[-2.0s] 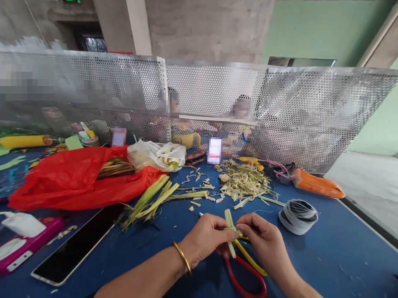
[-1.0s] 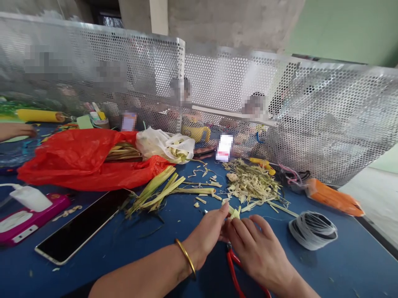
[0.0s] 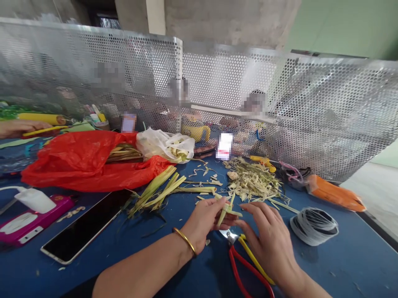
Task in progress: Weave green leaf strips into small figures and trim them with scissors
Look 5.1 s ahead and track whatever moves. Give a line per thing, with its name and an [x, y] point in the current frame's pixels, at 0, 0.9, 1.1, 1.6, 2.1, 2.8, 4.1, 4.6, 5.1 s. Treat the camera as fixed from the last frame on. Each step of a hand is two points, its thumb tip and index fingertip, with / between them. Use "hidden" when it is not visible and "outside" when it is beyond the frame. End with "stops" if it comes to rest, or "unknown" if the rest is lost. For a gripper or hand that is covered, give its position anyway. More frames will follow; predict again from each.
woven green leaf figure: [228, 210] [234, 231] [235, 238] [232, 222] [237, 228] [233, 216] [230, 214] [233, 224] [237, 232]
left hand: [231, 198]/[232, 208] [248, 222]/[243, 233] [250, 231]/[244, 243] [240, 210]/[241, 222] [246, 226]/[242, 231] [239, 219]/[236, 211] [237, 212]/[235, 212] [243, 215]/[240, 220] [243, 231]/[239, 241]
right hand: [241, 220]/[239, 213] [240, 213]/[237, 213] [236, 215]/[238, 222] [244, 204]/[244, 216] [241, 208]/[246, 221] [234, 239]/[227, 238] [231, 226]/[236, 243] [241, 208]/[245, 218] [235, 218]/[238, 221]

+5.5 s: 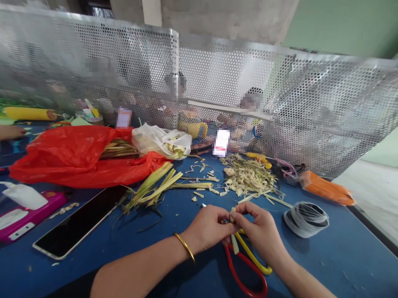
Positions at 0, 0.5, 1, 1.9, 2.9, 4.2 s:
woven green leaf figure: [233, 227] [234, 223] [230, 216] [229, 205] [205, 240] [205, 240]
wide green leaf: hidden hidden hidden hidden [154, 177] [205, 199]
left hand: [241, 225]/[238, 233] [241, 213]/[240, 225] [236, 210]/[236, 216] [230, 210]/[231, 200] [174, 174]/[176, 177] [216, 185]/[209, 183]
right hand: [232, 211]/[236, 220] [240, 200]/[240, 213] [240, 208]/[237, 208] [235, 215]/[235, 210] [216, 238]/[221, 246] [218, 182]/[217, 181]

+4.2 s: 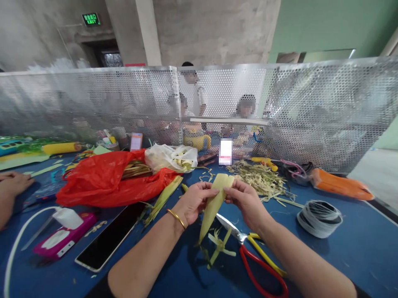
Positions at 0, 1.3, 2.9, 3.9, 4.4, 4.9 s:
wide green leaf: [213, 204] [209, 217] [163, 189] [165, 198] stops
pale green leaf strip: hidden hidden [343, 153] [304, 152] [251, 185] [252, 182]
left hand: [222, 192]/[216, 191] [223, 189]/[218, 194] [164, 164]/[162, 171] [209, 180]/[213, 179] [263, 189]/[255, 188] [253, 186]/[248, 186]
right hand: [224, 188]/[223, 188] [221, 188]/[224, 193] [392, 139]/outside [332, 144]/[333, 146] [263, 168]/[266, 177] [261, 167]/[259, 173]

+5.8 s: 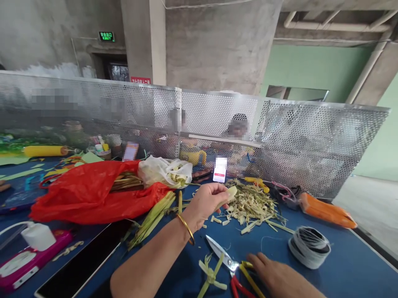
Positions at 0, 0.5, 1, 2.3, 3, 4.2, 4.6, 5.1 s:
red and yellow handled scissors: [237, 270] [265, 265] [273, 240] [267, 245] [262, 264] [262, 264] [262, 264] [259, 256]
pale green leaf strip: [230, 194] [226, 194] [228, 204] [227, 212] [241, 226] [242, 257] [243, 245] [226, 219]
left hand: [232, 195]/[230, 197] [234, 197]/[230, 196] [238, 199]/[234, 202] [240, 206]/[237, 204] [238, 193]/[232, 191] [255, 256]/[250, 267] [247, 253]/[240, 262] [223, 226]/[222, 228]
right hand: [264, 292]/[244, 262] [275, 280]/[262, 274] [271, 261]/[262, 228] [263, 253]/[258, 239] [243, 227]/[238, 227] [267, 257]/[253, 246] [265, 247]/[257, 235] [277, 271]/[262, 255]

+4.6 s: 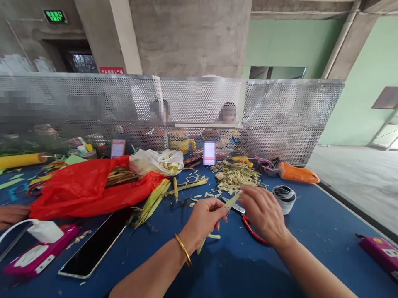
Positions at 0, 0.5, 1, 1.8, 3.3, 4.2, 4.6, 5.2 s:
red and yellow handled scissors: [246, 217] [245, 214] [241, 212] [235, 217] [240, 222] [250, 219] stops
pale green leaf strip: [229, 204] [215, 189] [211, 189] [212, 197] [195, 186] [227, 212] [228, 191] [219, 201]
left hand: [232, 208]/[227, 215] [213, 194]/[213, 196] [209, 194]/[209, 197] [214, 198]/[214, 203] [196, 183]/[197, 185] [227, 212]/[224, 212] [231, 206]/[225, 204] [228, 206]/[225, 216]
right hand: [246, 202]/[240, 195] [259, 220]/[248, 213] [246, 219]/[238, 212] [232, 221]/[231, 218] [246, 217]/[239, 213] [228, 216]/[227, 214] [235, 205]/[236, 206] [232, 218]/[229, 209]

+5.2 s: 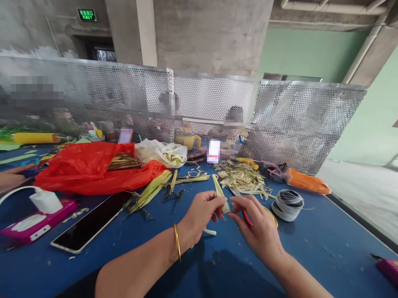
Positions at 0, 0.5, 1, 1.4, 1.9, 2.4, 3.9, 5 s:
pale green leaf strip: [220, 194] [226, 190] [230, 190] [231, 192] [231, 192] [238, 202] [229, 193] [227, 196]
left hand: [229, 200]/[224, 210] [233, 202]/[230, 211] [230, 204]/[231, 212] [229, 208]/[230, 214] [229, 208]/[228, 212] [233, 214]/[230, 220] [230, 208]/[231, 217] [230, 208]/[223, 217]
right hand: [232, 213]/[229, 203] [232, 211]/[230, 216] [230, 209]/[234, 216] [230, 210]/[234, 217] [227, 211]/[233, 220] [228, 209]/[232, 215] [232, 209]/[235, 214] [234, 212]/[226, 212]

